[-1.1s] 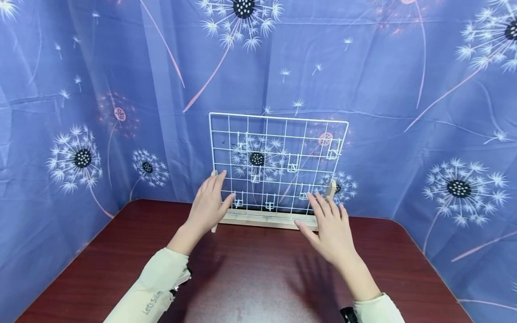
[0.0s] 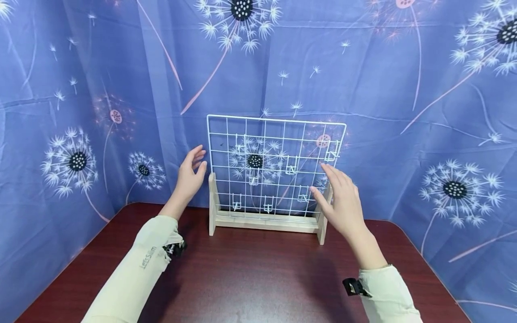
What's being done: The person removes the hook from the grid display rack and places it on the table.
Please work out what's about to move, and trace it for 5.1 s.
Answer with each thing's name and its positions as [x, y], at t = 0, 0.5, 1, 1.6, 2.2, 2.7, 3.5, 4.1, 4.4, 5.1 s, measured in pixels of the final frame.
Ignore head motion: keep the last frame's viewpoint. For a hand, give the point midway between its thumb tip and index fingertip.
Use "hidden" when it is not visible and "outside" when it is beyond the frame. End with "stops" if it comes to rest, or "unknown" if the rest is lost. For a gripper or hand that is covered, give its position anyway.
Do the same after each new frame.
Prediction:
white metal hook: [331, 155] [331, 155] [331, 155] [331, 155] [332, 152] [332, 146] [332, 145] [333, 149] [332, 152] [327, 166]
left hand: [205, 154] [214, 156] [217, 159] stops
right hand: [319, 177] [331, 166] [338, 161] [334, 155] [334, 152] [337, 148] [337, 148] [338, 152] [336, 157] [331, 172]

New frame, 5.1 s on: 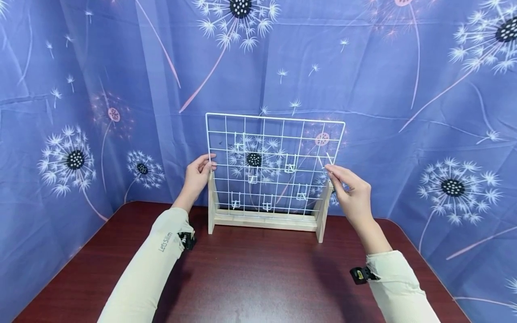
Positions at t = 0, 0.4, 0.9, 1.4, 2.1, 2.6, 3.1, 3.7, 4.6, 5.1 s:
white metal hook: [326, 164] [323, 171] [319, 180] [316, 191] [313, 205] [313, 214] [312, 223] [309, 234] [308, 241] [309, 244]
right hand: [330, 171] [327, 179] [323, 191] [321, 202] [319, 215] [318, 221] [319, 226] [313, 236] [312, 250] [311, 257]

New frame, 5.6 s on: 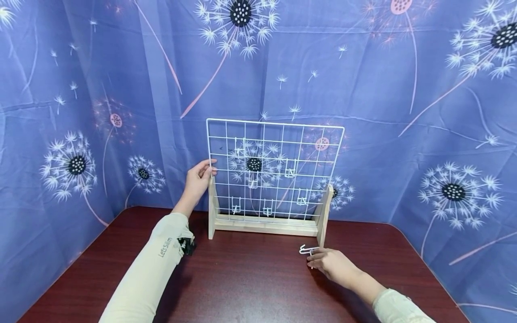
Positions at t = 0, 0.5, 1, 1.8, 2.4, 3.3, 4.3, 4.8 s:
right hand: [314, 265] [312, 263] [309, 245] [310, 215] [305, 202] stops

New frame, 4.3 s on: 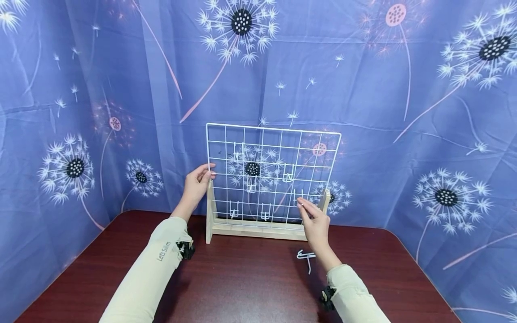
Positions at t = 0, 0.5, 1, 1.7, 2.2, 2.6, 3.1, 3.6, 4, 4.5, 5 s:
white metal hook: [299, 199] [297, 201] [292, 207] [287, 229] [286, 241] [284, 249] [284, 253] stops
right hand: [301, 202] [301, 204] [296, 214] [292, 240] [288, 252] [287, 259] [287, 263] [287, 264] [286, 266] [288, 268] [283, 245]

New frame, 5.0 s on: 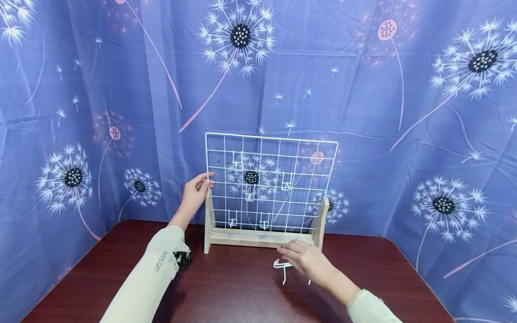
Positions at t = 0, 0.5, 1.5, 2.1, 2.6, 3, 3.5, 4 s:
white metal hook: [286, 184] [286, 184] [287, 180] [287, 179] [284, 183] [283, 187] [278, 196] [274, 205]
right hand: [282, 253] [293, 212] [289, 182] [288, 182] [286, 188] [286, 192] [281, 203] [277, 213]

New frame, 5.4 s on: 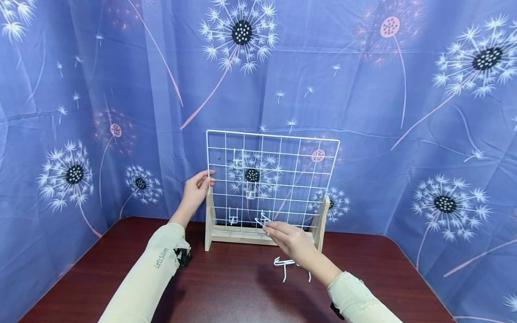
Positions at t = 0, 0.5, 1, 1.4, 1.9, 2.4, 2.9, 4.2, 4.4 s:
white metal hook: [264, 221] [261, 230] [259, 241] [257, 245] [256, 252] [256, 256] [256, 258] stops
right hand: [268, 233] [266, 242] [265, 252] [262, 256] [261, 261] [261, 265] [261, 269] [261, 269] [262, 263]

